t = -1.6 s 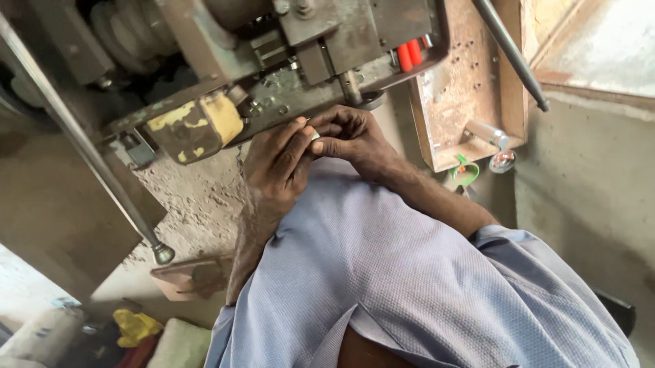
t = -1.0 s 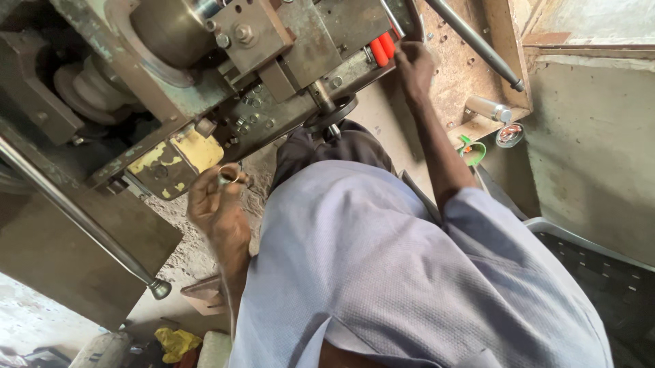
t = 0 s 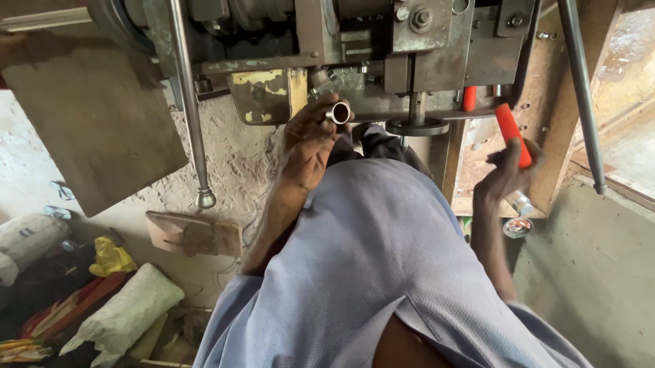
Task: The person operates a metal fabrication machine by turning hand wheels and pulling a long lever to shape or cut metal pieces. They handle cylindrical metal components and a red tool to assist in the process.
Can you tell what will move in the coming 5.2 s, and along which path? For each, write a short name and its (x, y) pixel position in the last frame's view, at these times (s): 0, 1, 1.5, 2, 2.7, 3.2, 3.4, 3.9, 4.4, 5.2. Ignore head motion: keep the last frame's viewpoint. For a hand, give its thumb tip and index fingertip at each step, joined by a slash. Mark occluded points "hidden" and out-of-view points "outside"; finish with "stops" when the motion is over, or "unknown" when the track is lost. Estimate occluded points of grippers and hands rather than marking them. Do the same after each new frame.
small metal ring: (339, 112) (348, 122) (346, 127) (349, 139) (348, 144) (348, 144) (351, 142) (361, 148) (369, 160) (356, 170)
red tool handle: (513, 135) (400, 121) (400, 125) (405, 138) (394, 150) (392, 152) (393, 151) (397, 146) (375, 157) (377, 169)
left hand: (329, 125)/(331, 94) (343, 133)/(342, 111) (342, 132)/(343, 116) (357, 155)/(351, 123) (355, 150)/(358, 131) (355, 147)/(358, 130) (354, 148)/(359, 130) (370, 169)/(354, 116) (383, 181)/(347, 123) (360, 182)/(360, 161)
right hand: (513, 136)/(520, 136) (404, 141)/(418, 125) (406, 139)/(415, 126) (404, 149)/(408, 126) (388, 164)/(391, 140) (389, 167)/(390, 136) (389, 167)/(389, 136) (387, 163)/(388, 130) (360, 163)/(367, 145) (364, 178)/(363, 162)

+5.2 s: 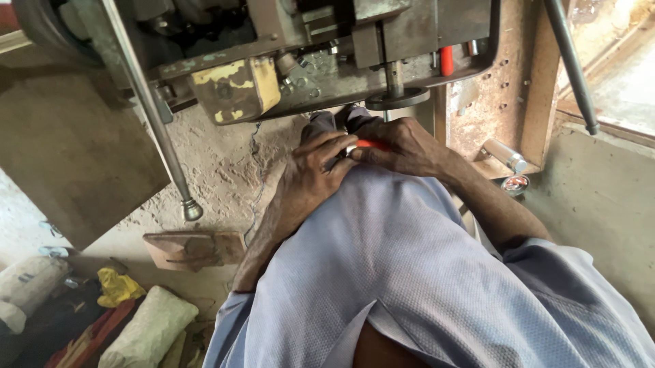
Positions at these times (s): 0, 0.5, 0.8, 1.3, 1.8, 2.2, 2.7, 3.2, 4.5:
small metal ring: (350, 149) (345, 156) (343, 154) (338, 156) (333, 115) (340, 112) (349, 122) (348, 126) (341, 127)
red tool handle: (370, 145) (369, 150) (370, 147) (403, 120) (371, 119) (372, 121) (372, 123) (384, 128) (463, 102)
left hand: (356, 161)/(353, 139) (357, 168)/(353, 147) (356, 163)/(353, 145) (348, 164)/(340, 146) (329, 126)/(330, 100) (338, 127)/(332, 95) (351, 134)/(345, 112) (353, 139)/(348, 118) (349, 136)/(347, 119)
right hand: (359, 156)/(356, 140) (357, 163)/(354, 148) (353, 161)/(354, 144) (402, 118)/(401, 122) (375, 131)/(376, 106) (369, 134)/(374, 106) (372, 138)/(374, 118) (377, 141)/(381, 115) (469, 96)/(450, 100)

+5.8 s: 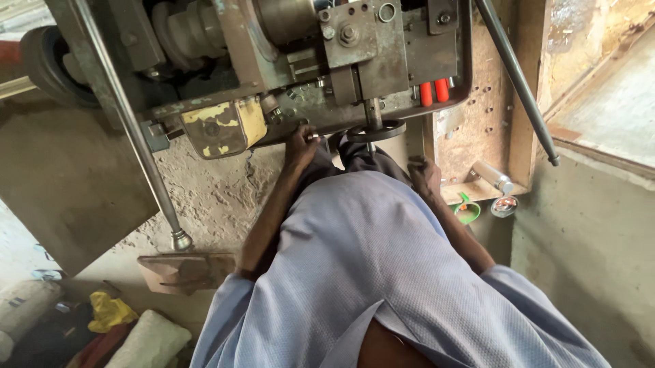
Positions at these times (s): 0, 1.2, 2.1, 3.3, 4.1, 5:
long steel lever with knob: (130, 123) (130, 123) (149, 135) stops
left hand: (322, 130)/(315, 122) (154, 225)/(129, 212) (204, 188)/(173, 182) stops
right hand: (409, 159)/(410, 150) outside outside outside outside outside

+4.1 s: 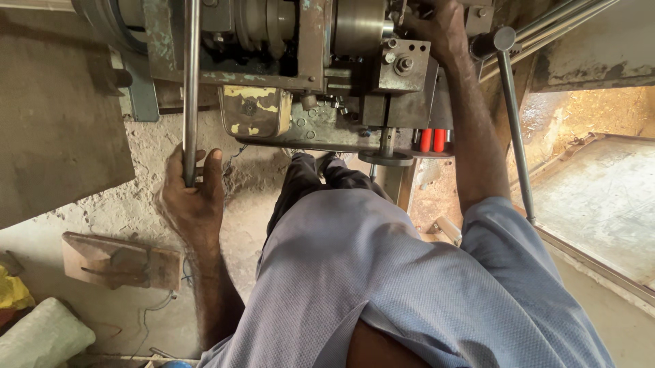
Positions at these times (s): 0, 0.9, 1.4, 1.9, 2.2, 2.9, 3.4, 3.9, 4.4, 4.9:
long steel lever with knob: (191, 94) (193, 93) (184, 85) (176, 53) (173, 44) (175, 38) (179, 39) (177, 39) (178, 42) (173, 47)
left hand: (216, 154)/(189, 146) (218, 154)/(191, 145) (209, 158)/(189, 150) (195, 159)/(189, 153) (195, 158)/(186, 153) (198, 153)/(187, 147) (201, 151)/(189, 147) (196, 150)/(186, 153) (197, 147)/(188, 151) (194, 151)/(185, 155)
right hand: (401, 15)/outside (405, 4)/(403, 10) (448, 6)/(442, 10) outside/(427, 1) (418, 45)/(436, 32) (417, 52)/(430, 30) (417, 41)/(437, 28) (435, 92)/(448, 82) (490, 85)/(488, 79) (484, 58)/(474, 53)

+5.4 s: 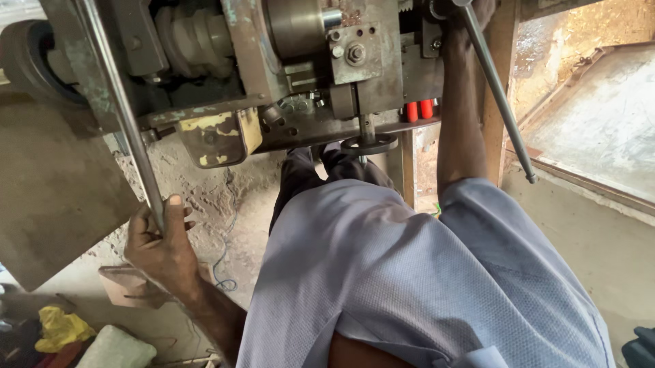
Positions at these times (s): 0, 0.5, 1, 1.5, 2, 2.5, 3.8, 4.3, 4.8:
long steel lever with knob: (124, 114) (135, 132) (111, 139) (119, 145) (135, 135) (152, 136) (111, 128) (101, 118) (96, 119)
black hand wheel: (369, 144) (369, 144) (369, 144) (369, 144) (369, 144) (369, 144) (379, 151) (380, 160) (379, 159)
left hand: (174, 200)/(163, 199) (137, 203)/(137, 200) (125, 201)/(129, 197) (172, 214)/(160, 201) (188, 216)/(173, 193) (198, 216)/(178, 184) (34, 254)/(51, 229) outside/(17, 237) (10, 252)/(28, 244)
right hand: (458, 1)/outside (388, 134)/(382, 134) (298, 90)/(290, 71) (288, 67)/(285, 61) (276, 58)/(268, 47) (336, 187)/(340, 178) (347, 154)/(350, 154) (346, 157)/(357, 163) (340, 164)/(349, 165)

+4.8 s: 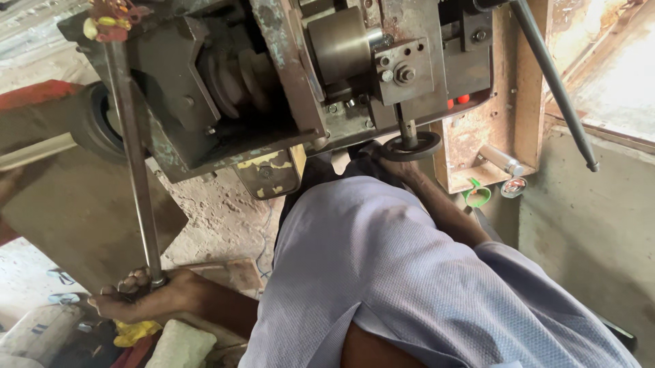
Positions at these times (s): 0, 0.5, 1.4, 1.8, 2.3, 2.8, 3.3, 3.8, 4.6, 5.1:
long steel lever with knob: (135, 158) (180, 156) (144, 154) (136, 155) (136, 154) (177, 162) (154, 160) (138, 151) (130, 153) (129, 155)
left hand: (95, 304)/(106, 290) (220, 268)/(195, 276) (112, 304)/(117, 288) (94, 306)/(98, 290) (117, 301)/(103, 287) (209, 272)/(207, 269) (167, 267)/(166, 261) (91, 299)/(105, 283) (84, 289)/(101, 284) (85, 294)/(105, 284)
right hand: (371, 156)/(380, 154) (378, 148)/(387, 148) (378, 148)/(379, 144) (375, 147)/(380, 148) (378, 146)/(382, 145) (376, 147)/(382, 150) (374, 146)/(381, 147) (375, 148)/(383, 147) (377, 168)/(376, 167) (388, 163)/(385, 156)

